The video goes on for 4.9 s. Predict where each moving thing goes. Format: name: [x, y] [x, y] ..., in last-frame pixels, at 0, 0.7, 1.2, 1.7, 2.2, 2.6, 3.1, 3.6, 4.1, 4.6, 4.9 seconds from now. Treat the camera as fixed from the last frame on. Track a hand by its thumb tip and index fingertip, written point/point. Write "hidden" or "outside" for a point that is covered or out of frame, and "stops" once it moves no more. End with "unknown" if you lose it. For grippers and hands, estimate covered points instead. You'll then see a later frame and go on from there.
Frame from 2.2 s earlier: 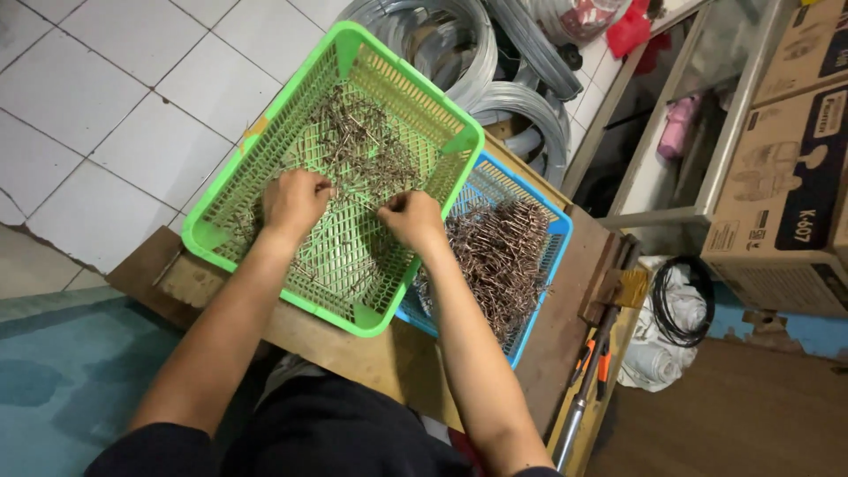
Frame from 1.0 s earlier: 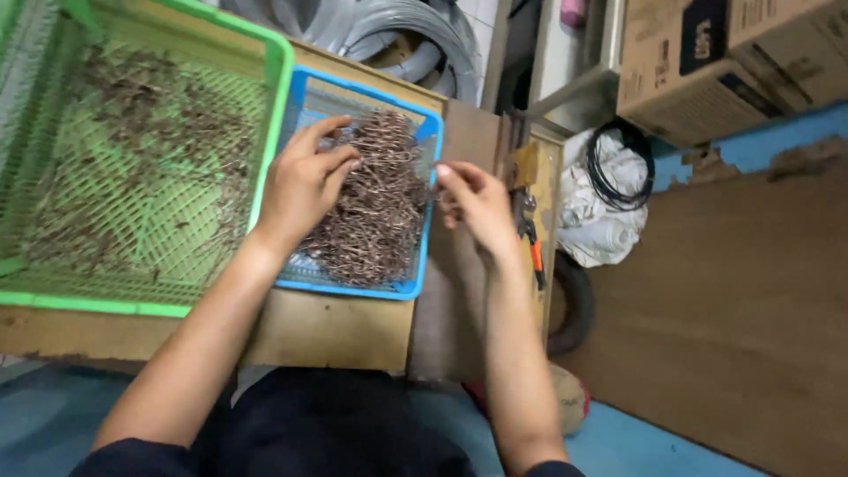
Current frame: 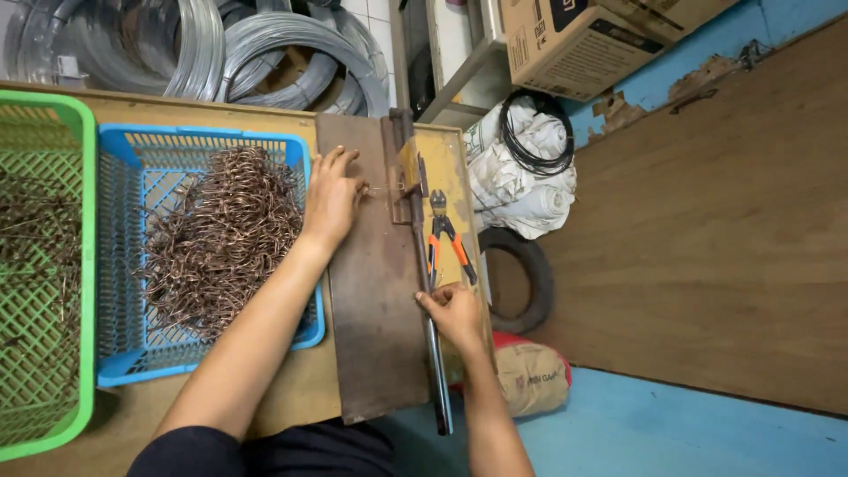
long metal press lever: [424, 272] [442, 265] [440, 264] [434, 271] [429, 276] [429, 274] [427, 267] stops
small copper wire piece: [380, 191] [388, 196] [394, 195] [401, 196] stops
left hand: [368, 190]/[366, 191] [382, 196]/[377, 194] [384, 194]/[382, 195] [400, 198]/[396, 196] [403, 198]/[399, 195] [405, 193]/[401, 177] [404, 187]/[396, 161] [404, 197]/[401, 190] [407, 189]/[403, 189] [401, 191]/[397, 186] [394, 190]/[397, 186]
right hand: [422, 298]/[433, 302] [444, 292]/[452, 299] [441, 293]/[449, 299] [432, 298]/[443, 302] [426, 300]/[437, 307] [433, 286]/[429, 304] [436, 259]/[410, 307] [436, 258]/[429, 308] [432, 268]/[431, 287] [419, 265]/[418, 302] [421, 262]/[423, 298]

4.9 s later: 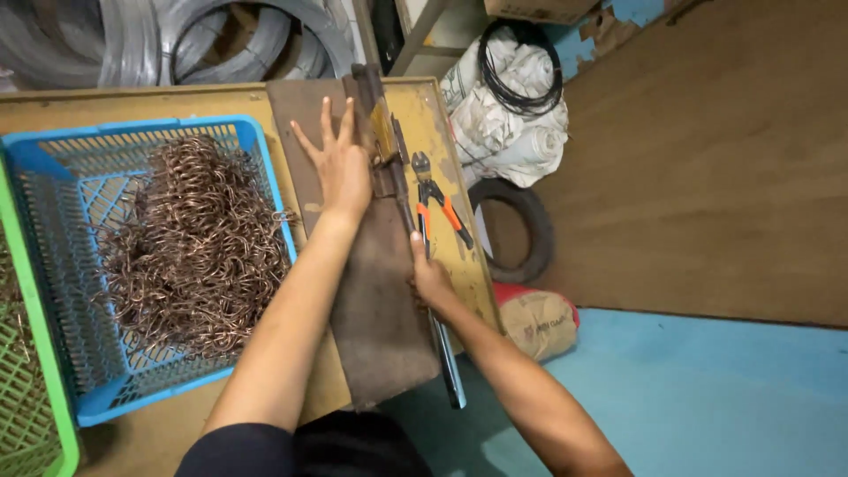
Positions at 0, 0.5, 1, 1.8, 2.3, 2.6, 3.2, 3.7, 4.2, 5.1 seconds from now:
long metal press lever: [411, 231] [413, 235] [412, 239] [411, 242] [428, 253] [430, 249] [409, 253] [396, 230] stops
small copper wire piece: [379, 160] [379, 161] [378, 163] [377, 162] [375, 176] [387, 198] [354, 197] [354, 203] [239, 251] hidden
left hand: [367, 155]/[369, 150] [372, 154]/[370, 159] [365, 157]/[365, 157] [377, 164]/[366, 159] [374, 177]/[371, 172] [383, 201]/[380, 196] [338, 206]/[335, 199] [341, 208]/[335, 202] [217, 258]/[211, 254] outside
right hand: [407, 233]/[415, 268] [416, 238]/[408, 290] [419, 243]/[412, 290] [409, 263]/[427, 268] [421, 259]/[438, 266] [422, 256]/[438, 259] [406, 271]/[423, 275] [404, 267]/[424, 264] [261, 250]/[264, 230] outside

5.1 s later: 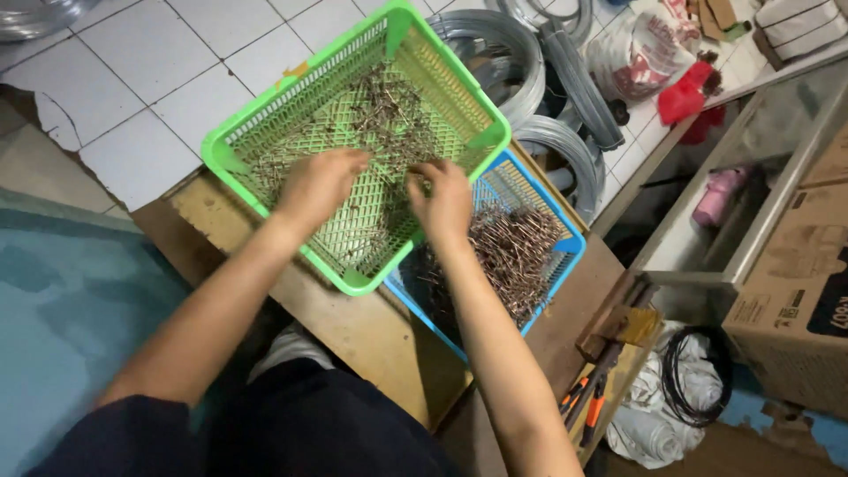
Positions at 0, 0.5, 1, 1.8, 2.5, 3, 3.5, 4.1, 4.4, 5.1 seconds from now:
long metal press lever: [584, 395] [584, 395] [584, 395] [584, 395] [584, 395] [584, 395] [584, 395] [584, 395] [588, 408] [634, 440]
small copper wire piece: hidden hidden [371, 157] [384, 140] [388, 152] [388, 159] [420, 162] [620, 308] [612, 320] [596, 319]
left hand: [355, 170]/[366, 166] [352, 172]/[345, 166] [352, 165]/[353, 166] [360, 145]/[366, 135] [367, 153]/[372, 142] [365, 160]/[370, 153] [399, 164]/[404, 160] [605, 299]/[605, 298] [603, 312]/[602, 312] [584, 313]/[584, 311]
right hand: [410, 181]/[413, 172] [385, 153]/[377, 151] [383, 152]/[390, 152] [401, 131]/[406, 134] [409, 152]/[405, 163] [410, 157]/[404, 161] [442, 167]/[435, 172] [622, 340]/[618, 337] [587, 414]/[586, 420] [621, 455]/[624, 465]

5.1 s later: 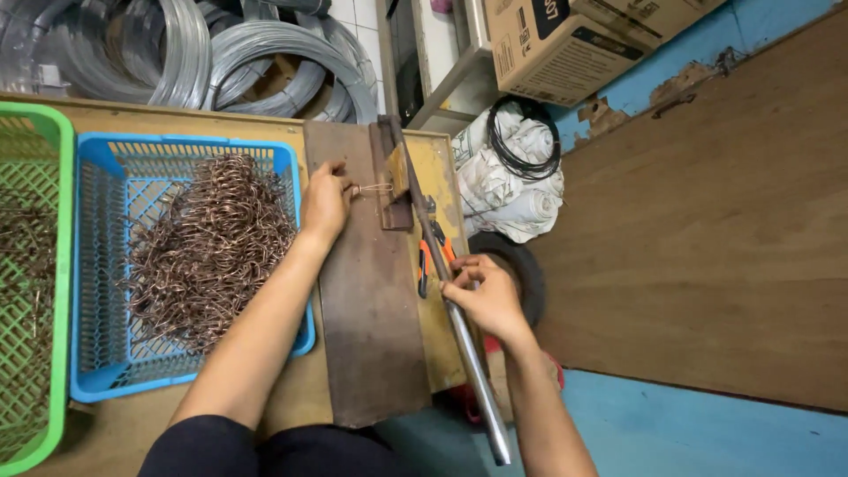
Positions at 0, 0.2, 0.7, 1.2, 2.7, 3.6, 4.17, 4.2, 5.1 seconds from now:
long metal press lever: [441, 269] [442, 269] [433, 270] [416, 272] [414, 270] [413, 262] [415, 264] [414, 264] [414, 275]
small copper wire piece: [371, 188] [374, 189] [387, 194] [387, 192] hidden [394, 192] [391, 192] [391, 192] [387, 198]
left hand: [357, 193]/[357, 190] [362, 193]/[363, 189] [385, 195]/[382, 192] [385, 192]/[384, 190] [392, 192]/[389, 185] [387, 196]/[391, 196] [390, 194]/[386, 189] stops
right hand: [442, 289]/[452, 293] [445, 288]/[453, 290] [436, 291]/[444, 292] [416, 301]/[423, 305] [418, 268]/[406, 314] [413, 263]/[405, 305] [416, 266]/[403, 312] [415, 266]/[403, 313] [412, 299]/[425, 305]

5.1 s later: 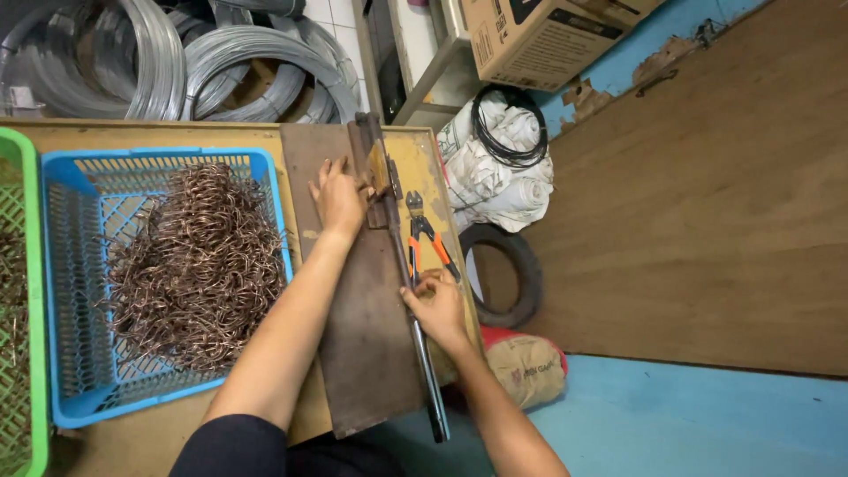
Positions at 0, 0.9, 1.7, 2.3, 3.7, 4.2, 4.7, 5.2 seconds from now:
long metal press lever: [404, 269] [422, 260] [386, 257] stops
small copper wire piece: [372, 192] [374, 215] [384, 249] [162, 256] hidden hidden hidden hidden
small copper wire piece: hidden hidden hidden hidden hidden outside [101, 259] [332, 216]
left hand: [373, 191]/[369, 184] [364, 220]/[362, 215] [375, 250]/[374, 245] [141, 278]/[142, 267] outside outside [69, 279]/[76, 272] [318, 224]/[321, 220]
right hand: [403, 293]/[417, 298] [422, 274]/[432, 276] [408, 276]/[426, 248] [185, 252]/[196, 243] outside outside [133, 248]/[149, 252] [392, 253]/[408, 252]

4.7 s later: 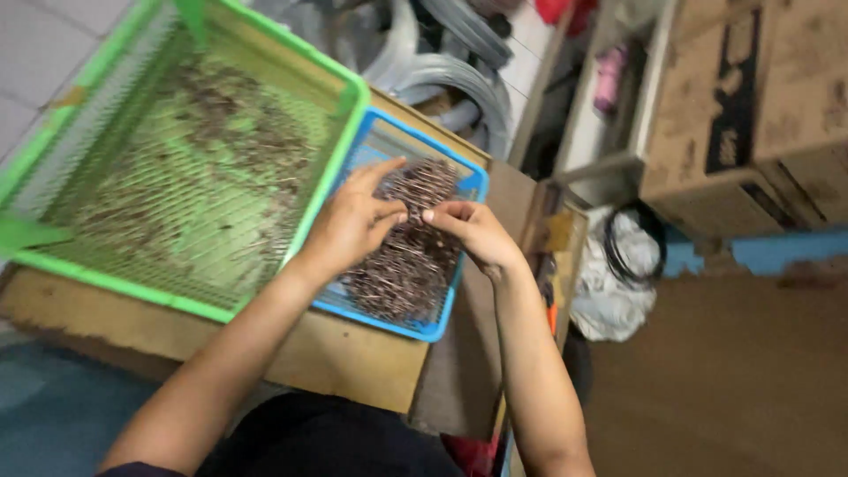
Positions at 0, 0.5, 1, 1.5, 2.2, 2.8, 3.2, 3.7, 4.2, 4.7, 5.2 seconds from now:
long metal press lever: [543, 285] [543, 285] [544, 331] [577, 336] [550, 332] [550, 324] [543, 317] [541, 312] [543, 314] [539, 319] [567, 333]
small copper wire piece: [415, 215] [539, 257] [521, 240] [534, 250] [538, 251] [542, 249] [549, 249] [558, 248] [555, 250] [552, 252] [546, 254]
left hand: [403, 219]/[407, 217] [526, 258]/[528, 255] [513, 237]/[510, 205] [533, 252]/[530, 241] [537, 252]/[537, 249] [543, 251]/[542, 243] [543, 247]/[543, 245] [549, 245]/[554, 250] [546, 243]/[552, 248] [547, 244]/[548, 253] [556, 253]/[555, 221]
right hand: [431, 217]/[429, 222] [552, 306]/[557, 311] [540, 351]/[544, 355] [576, 348]/[576, 358] [543, 342]/[539, 357] [568, 320]/[539, 355] [554, 318]/[514, 351] [546, 318]/[515, 350] [549, 318]/[514, 351] [544, 323]/[526, 343] [565, 332]/[569, 345]

